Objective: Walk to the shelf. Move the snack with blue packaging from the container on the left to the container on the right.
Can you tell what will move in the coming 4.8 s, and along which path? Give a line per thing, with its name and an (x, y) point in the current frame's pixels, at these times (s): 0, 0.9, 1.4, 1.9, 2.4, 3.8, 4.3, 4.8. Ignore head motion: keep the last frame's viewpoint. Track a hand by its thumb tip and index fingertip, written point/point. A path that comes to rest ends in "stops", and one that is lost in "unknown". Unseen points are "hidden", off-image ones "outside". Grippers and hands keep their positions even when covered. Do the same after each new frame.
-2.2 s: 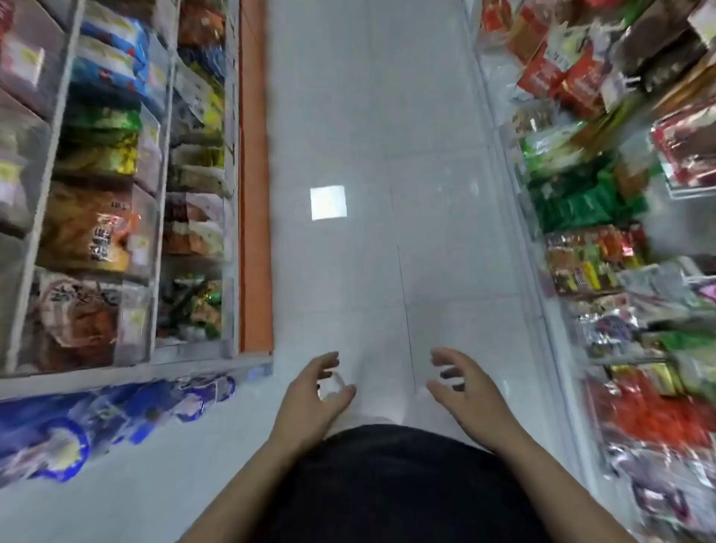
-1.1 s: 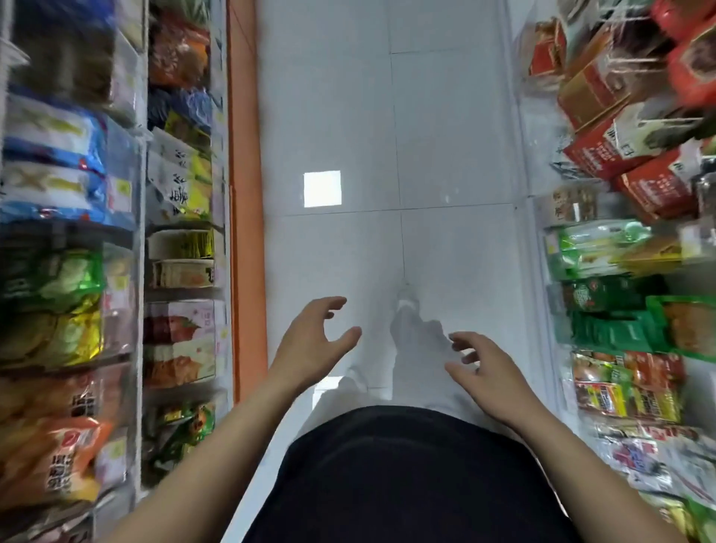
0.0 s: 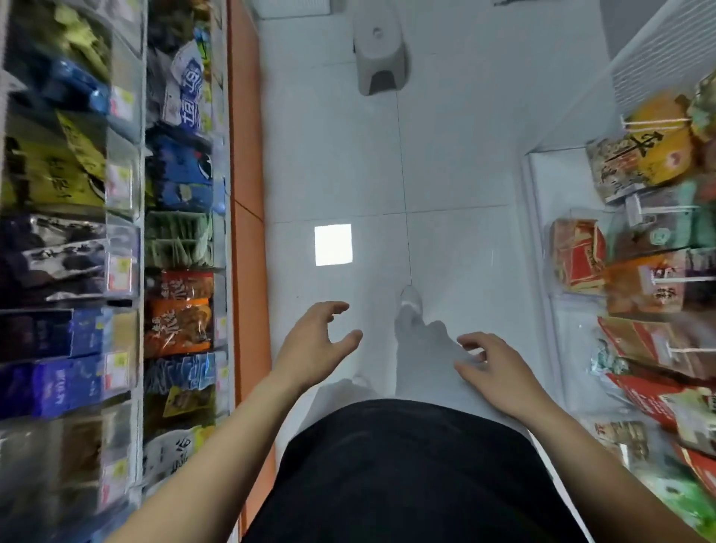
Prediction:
left hand: (357, 331)/(345, 303) outside outside outside outside (178, 26)/(172, 28) (197, 38)/(178, 34) (186, 33)/(170, 34)
right hand: (457, 364)/(455, 341) (410, 2)/(410, 1) outside outside outside (184, 15)/(172, 17) (188, 19)/(171, 17) (187, 13)/(179, 22)

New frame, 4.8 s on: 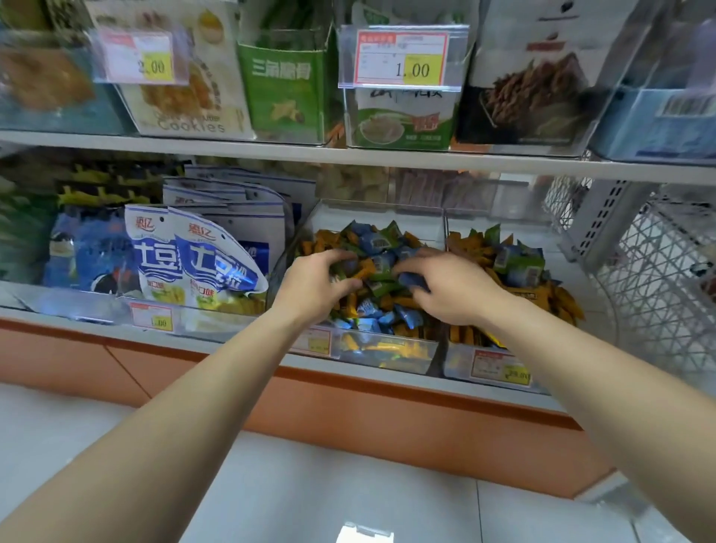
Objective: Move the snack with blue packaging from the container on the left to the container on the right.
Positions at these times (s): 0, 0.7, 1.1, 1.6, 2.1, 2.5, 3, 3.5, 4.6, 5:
bunch of blue-green snack packets: (411, 280) (409, 294) (510, 250) (554, 285) hidden hidden hidden hidden hidden hidden
blue-green snack packet: (369, 310) (365, 308) (439, 264) (513, 266) hidden hidden hidden hidden hidden hidden
bunch of yellow snack packets: hidden hidden (501, 319) (501, 319) (501, 319) (507, 319) (509, 319) (520, 336) (389, 285) hidden
left hand: (360, 279)/(353, 251) (378, 319)/(375, 319) (437, 238)/(435, 244) (517, 253)/(514, 239) (540, 339)/(509, 304) (540, 346)/(507, 305) (533, 336)/(525, 301) (561, 358)/(551, 321) (406, 293)/(395, 260) (448, 292)/(438, 273)
right hand: (410, 286)/(388, 270) (398, 296)/(391, 284) (507, 246)/(503, 236) (553, 261)/(545, 247) (532, 319)/(525, 284) (538, 319)/(533, 305) (533, 326)/(536, 308) (534, 332)/(536, 317) (471, 283)/(461, 254) (482, 250)/(474, 243)

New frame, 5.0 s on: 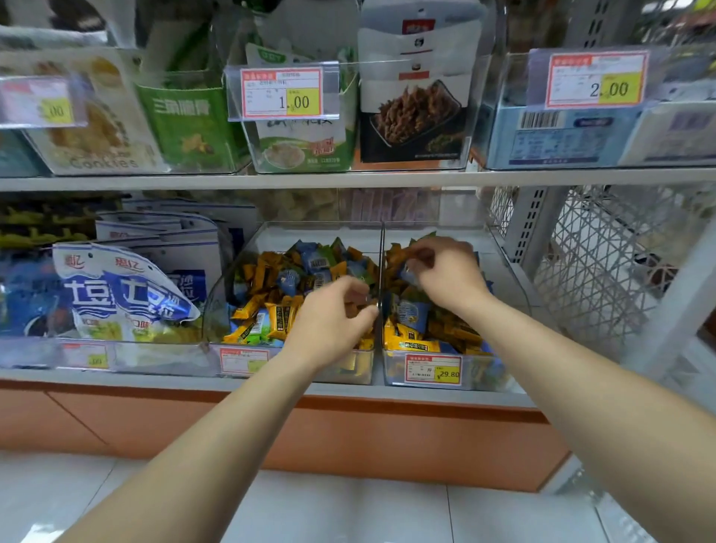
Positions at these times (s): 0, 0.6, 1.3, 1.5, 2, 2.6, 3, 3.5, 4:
bunch of yellow snack packets: (403, 336) (403, 336) (440, 331) (443, 338) (425, 343) (373, 284) (320, 291) hidden hidden
pair of yellow snack packets: hidden hidden hidden hidden (448, 335) (439, 274) (361, 270) hidden hidden
left hand: (375, 302)/(368, 284) (338, 272)/(330, 258) (436, 337)/(434, 320) (441, 340)/(434, 315) (431, 347)/(445, 321) (382, 265)/(366, 249) (327, 280)/(319, 261) (387, 335)/(374, 306) (388, 334)/(375, 305)
right hand: (409, 259)/(402, 252) (418, 247)/(411, 231) (453, 336)/(433, 309) (446, 347)/(431, 323) (445, 343)/(425, 324) (439, 255)/(446, 249) (359, 255)/(361, 238) (403, 336)/(387, 316) (419, 291)/(421, 290)

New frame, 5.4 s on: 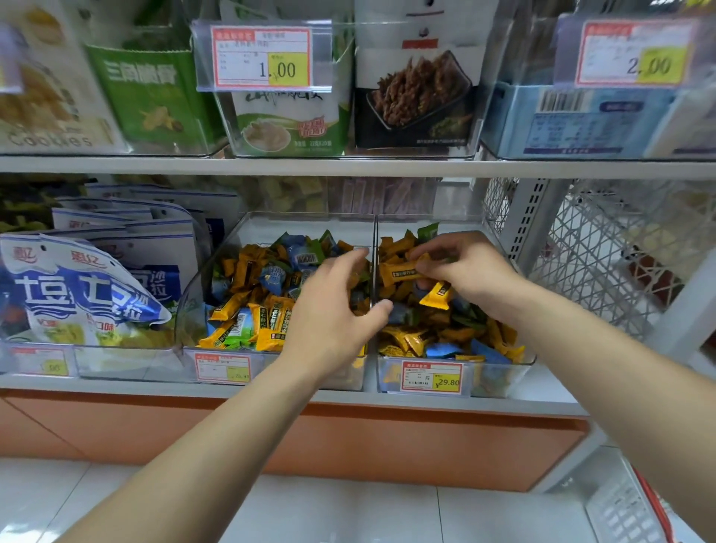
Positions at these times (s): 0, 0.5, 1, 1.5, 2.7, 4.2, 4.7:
bunch of yellow snack packets: (420, 282) (393, 265) (337, 279) hidden hidden hidden hidden
bunch of yellow snack packets: hidden hidden hidden hidden hidden (504, 322) (507, 343)
left hand: (390, 301)/(364, 245) (407, 271)/(387, 239) (349, 286)/(326, 241) (434, 337)/(417, 323) (441, 337)/(436, 327) (522, 341)/(513, 299) (531, 365)/(524, 332)
right hand: (414, 265)/(410, 258) (395, 246)/(384, 250) (449, 277)/(438, 274) (463, 324)/(441, 322) (442, 264)/(438, 256) (519, 299)/(516, 269) (515, 296)/(512, 269)

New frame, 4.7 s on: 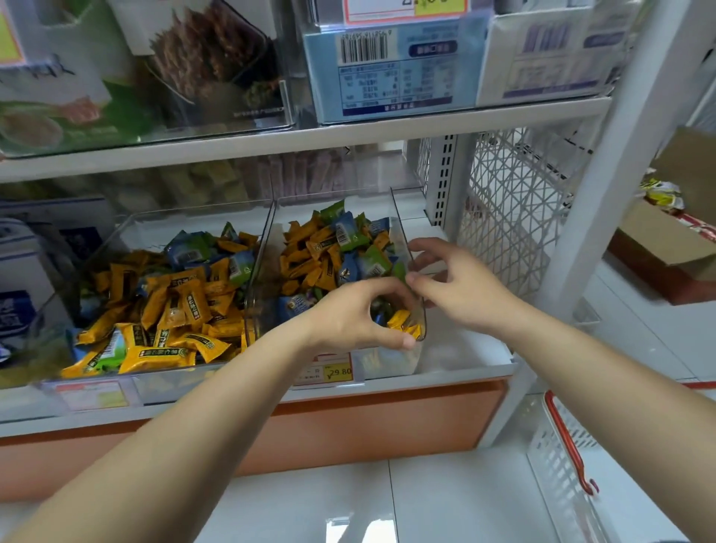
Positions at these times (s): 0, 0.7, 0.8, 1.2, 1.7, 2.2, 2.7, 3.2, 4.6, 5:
bunch of yellow snack packets: (401, 321) (370, 300) (357, 294) (293, 260) (196, 279) hidden hidden hidden hidden hidden
bunch of blue-green snack packets: hidden hidden hidden hidden (174, 249) (185, 257) (195, 264) (205, 207) (300, 233) hidden
blue-green snack packet: hidden hidden hidden hidden hidden hidden (129, 279) (130, 239) hidden hidden
left hand: (418, 342)/(415, 307) (379, 297)/(371, 286) (366, 287)/(359, 277) (296, 258)/(293, 240) (146, 296)/(155, 270) (150, 274)/(144, 255) (150, 282)/(138, 271) (115, 223)/(95, 224) (218, 261)/(223, 240) (185, 242)/(187, 242)
right hand: (404, 271)/(403, 242) (405, 266)/(408, 238) (403, 261)/(408, 229) (295, 269)/(289, 239) (203, 250)/(202, 227) (191, 265)/(184, 242) (189, 292)/(184, 261) (198, 208)/(202, 194) (294, 238)/(297, 208) (249, 250)/(243, 239)

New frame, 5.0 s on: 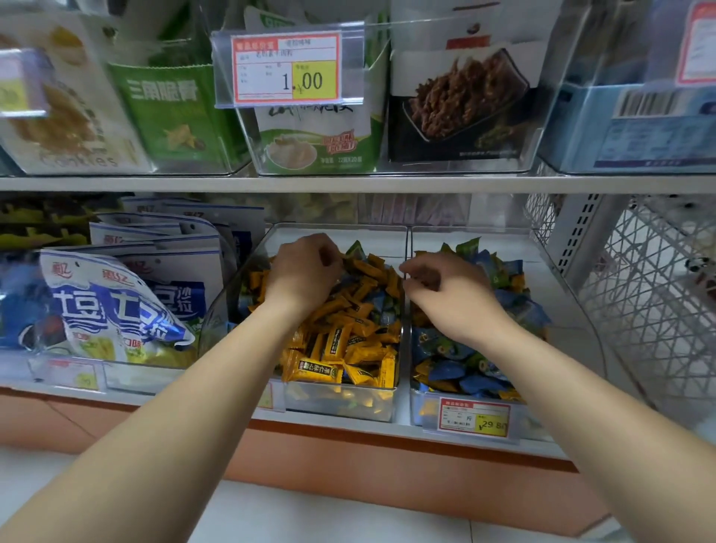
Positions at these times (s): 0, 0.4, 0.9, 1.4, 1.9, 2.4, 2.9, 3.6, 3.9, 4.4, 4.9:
blue-green snack packet: hidden (408, 283) (462, 253) hidden hidden hidden hidden hidden hidden hidden hidden
bunch of blue-green snack packets: hidden hidden hidden (388, 311) (369, 266) (394, 253) (462, 286) hidden hidden hidden hidden
blue-green snack packet: hidden hidden hidden hidden hidden hidden hidden (356, 268) (443, 280) hidden hidden
left hand: (333, 258)/(336, 259) (354, 277)/(349, 272) (375, 270)/(387, 266) (392, 335)/(393, 287) (362, 268)/(361, 256) (368, 253)/(369, 246) (354, 262)/(361, 258) (345, 248)/(340, 253) (364, 358)/(367, 328) (308, 304)/(309, 297) (314, 351)/(311, 327)
right hand: (405, 278)/(397, 265) (401, 284)/(393, 266) (443, 256)/(449, 238) (440, 299)/(437, 285) (425, 283)/(416, 268) (408, 231)/(401, 235) (446, 273)/(442, 257) (352, 284)/(347, 258) (430, 285)/(435, 264) (319, 355)/(316, 312) (328, 325)/(333, 314)

